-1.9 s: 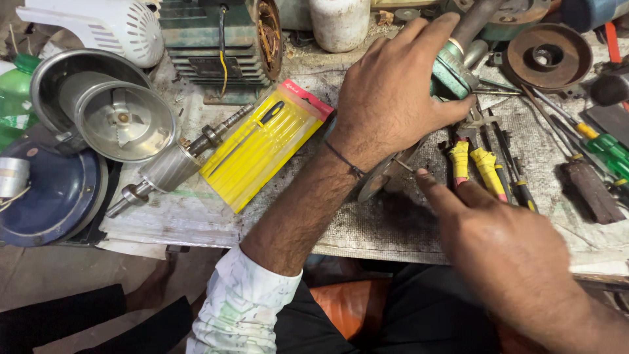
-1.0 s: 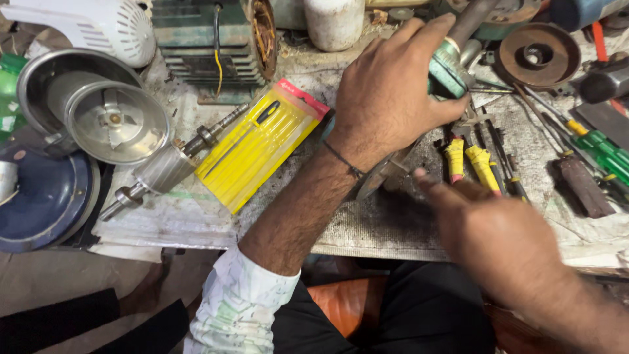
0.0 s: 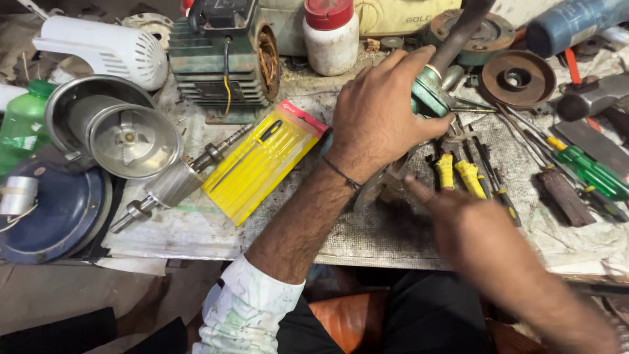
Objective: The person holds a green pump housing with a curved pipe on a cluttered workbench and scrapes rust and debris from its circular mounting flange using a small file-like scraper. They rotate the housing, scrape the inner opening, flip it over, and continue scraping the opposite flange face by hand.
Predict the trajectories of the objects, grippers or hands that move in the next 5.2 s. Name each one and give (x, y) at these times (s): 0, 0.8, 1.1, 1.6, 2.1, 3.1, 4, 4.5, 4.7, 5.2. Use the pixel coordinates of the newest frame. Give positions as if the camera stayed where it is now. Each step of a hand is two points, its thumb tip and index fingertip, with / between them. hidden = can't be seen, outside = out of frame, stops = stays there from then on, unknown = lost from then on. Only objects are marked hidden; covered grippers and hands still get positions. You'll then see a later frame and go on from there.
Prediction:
thin metal file scraper: (399, 178) (390, 190) (403, 177) (400, 178) (385, 189) (392, 187) (389, 185) (392, 186) (390, 190) (397, 174)
right hand: (439, 220)/(406, 178) (440, 235)/(401, 188) (436, 220)/(402, 181) (445, 223)/(417, 189) (429, 223)/(398, 186) (433, 217)/(402, 181) (427, 223)/(401, 187) (430, 227)/(403, 192) (427, 224)/(399, 191) (436, 217)/(412, 185)

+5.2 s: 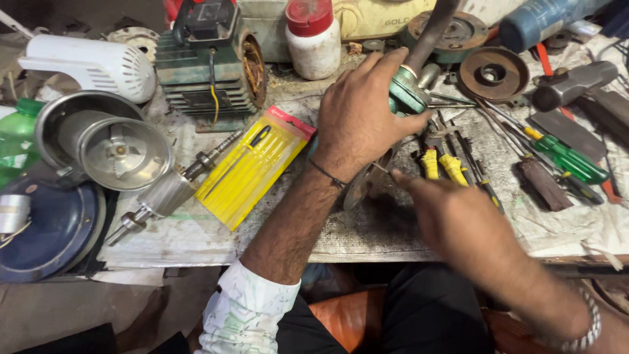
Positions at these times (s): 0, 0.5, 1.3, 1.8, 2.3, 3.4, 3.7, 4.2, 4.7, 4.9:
thin metal file scraper: (386, 171) (379, 188) (385, 177) (380, 188) (378, 187) (382, 183) (380, 180) (380, 182) (379, 188) (377, 187)
right hand: (426, 211)/(401, 181) (419, 221)/(385, 175) (433, 209)/(406, 177) (412, 220)/(386, 193) (424, 227)/(387, 187) (418, 214)/(388, 181) (425, 219)/(392, 179) (423, 221)/(387, 185) (425, 226)/(387, 184) (428, 233)/(384, 185)

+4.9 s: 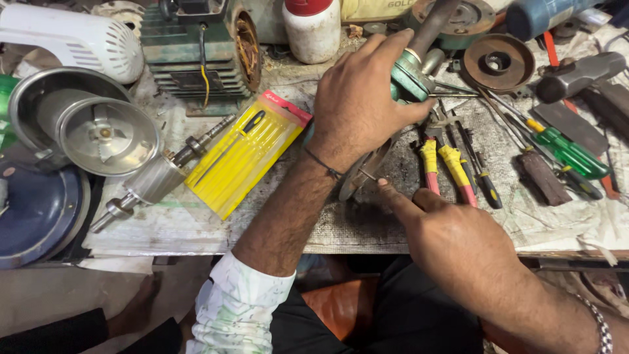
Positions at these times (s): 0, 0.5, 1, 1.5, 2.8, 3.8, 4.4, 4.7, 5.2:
right hand: (424, 226)/(381, 176) (426, 223)/(382, 173) (424, 213)/(388, 171) (428, 224)/(387, 174) (426, 225)/(387, 181) (423, 217)/(384, 172) (430, 223)/(386, 171) (429, 225)/(389, 181) (424, 222)/(382, 178)

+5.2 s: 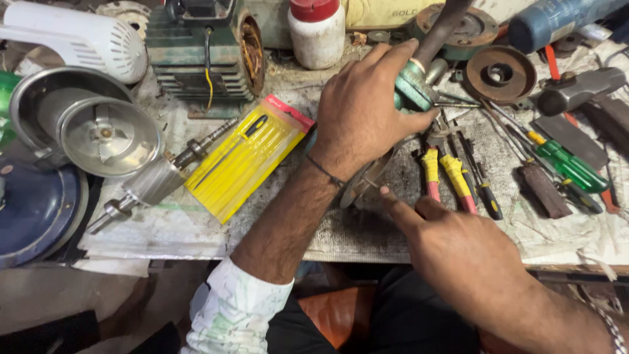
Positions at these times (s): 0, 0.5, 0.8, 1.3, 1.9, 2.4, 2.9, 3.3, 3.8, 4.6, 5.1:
green pump housing with curved pipes: (387, 121) (385, 122) (372, 128) (367, 129) (366, 123) (369, 117) (368, 119) (365, 124) (369, 121) (360, 129) (356, 137)
thin metal file scraper: (376, 187) (373, 185) (365, 193) (364, 193) (371, 182) (373, 175) (376, 176) (369, 182) (372, 179) hidden hidden
left hand: (432, 115)/(410, 41) (429, 118)/(409, 37) (408, 126)/(389, 48) (399, 129)/(370, 59) (391, 133)/(346, 75) (393, 127)/(350, 67) (387, 135)/(342, 79) (387, 136)/(338, 75) (389, 134)/(341, 84) (381, 153)/(338, 94) (386, 166)/(343, 112)
right hand: (424, 231)/(382, 185) (418, 229)/(381, 189) (410, 240)/(375, 197) (412, 241)/(378, 200) (397, 219)/(383, 196) (411, 214)/(393, 186) (404, 212)/(394, 193) (406, 221)/(380, 190) (409, 212)/(389, 186) (398, 221)/(380, 191) (399, 230)/(391, 209)

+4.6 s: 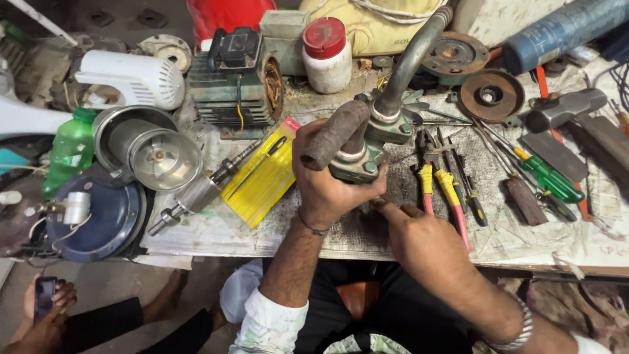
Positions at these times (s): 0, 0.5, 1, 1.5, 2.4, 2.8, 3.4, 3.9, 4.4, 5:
green pump housing with curved pipes: (362, 149) (358, 157) (358, 157) (356, 160) (355, 157) (350, 157) (337, 167) (327, 172) (330, 170) (333, 169)
thin metal file scraper: hidden hidden hidden hidden (366, 202) (368, 185) (367, 185) (363, 189) (365, 187) (369, 182)
left hand: (381, 168)/(342, 123) (384, 181)/(347, 138) (380, 182)/(348, 149) (378, 186)/(345, 156) (357, 153)/(347, 154) (332, 158)/(322, 154) (307, 178)/(301, 174) (292, 187)/(293, 185) (285, 192)/(295, 192) (287, 190)/(298, 192)
right hand: (400, 225)/(384, 198) (401, 232)/(394, 214) (402, 229)/(399, 214) (398, 234)/(396, 219) (395, 235)/(377, 204) (394, 219)/(377, 186) (386, 211)/(375, 195) (383, 214)/(370, 197) (391, 214)/(374, 194) (404, 209)/(391, 195)

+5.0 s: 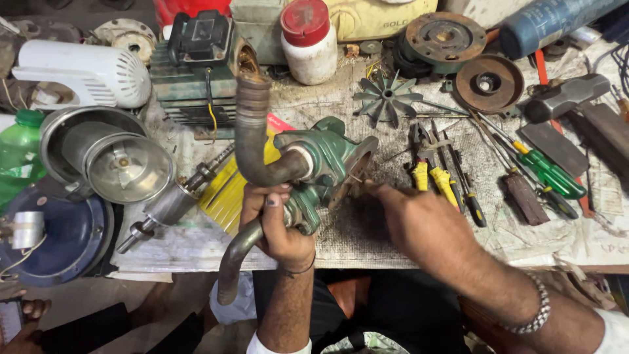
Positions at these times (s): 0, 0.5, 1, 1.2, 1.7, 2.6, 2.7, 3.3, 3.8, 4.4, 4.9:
green pump housing with curved pipes: (321, 172) (320, 172) (320, 173) (320, 173) (320, 173) (320, 174) (320, 172) (319, 172) (319, 171) (307, 179) (317, 161)
thin metal file scraper: (361, 181) (360, 183) (359, 183) (358, 185) (359, 184) (355, 188) (358, 186) (355, 188) (358, 185) (350, 189) (356, 179)
left hand: (272, 198)/(284, 198) (270, 198)/(282, 192) (275, 199)/(284, 192) (270, 199)/(282, 202) (272, 198)/(283, 199) (271, 202)/(282, 196) (274, 202)/(284, 195) (270, 199)/(283, 198) (268, 197)/(279, 190) (250, 206)/(253, 189) (253, 185)/(259, 170)
right hand: (398, 209)/(384, 194) (392, 213)/(374, 190) (399, 217)/(368, 179) (394, 221)/(366, 184) (392, 218)/(366, 184) (374, 214)/(358, 196) (387, 214)/(365, 189) (385, 219)/(366, 199) (386, 215)/(368, 189) (377, 225)/(362, 194) (391, 226)/(365, 184)

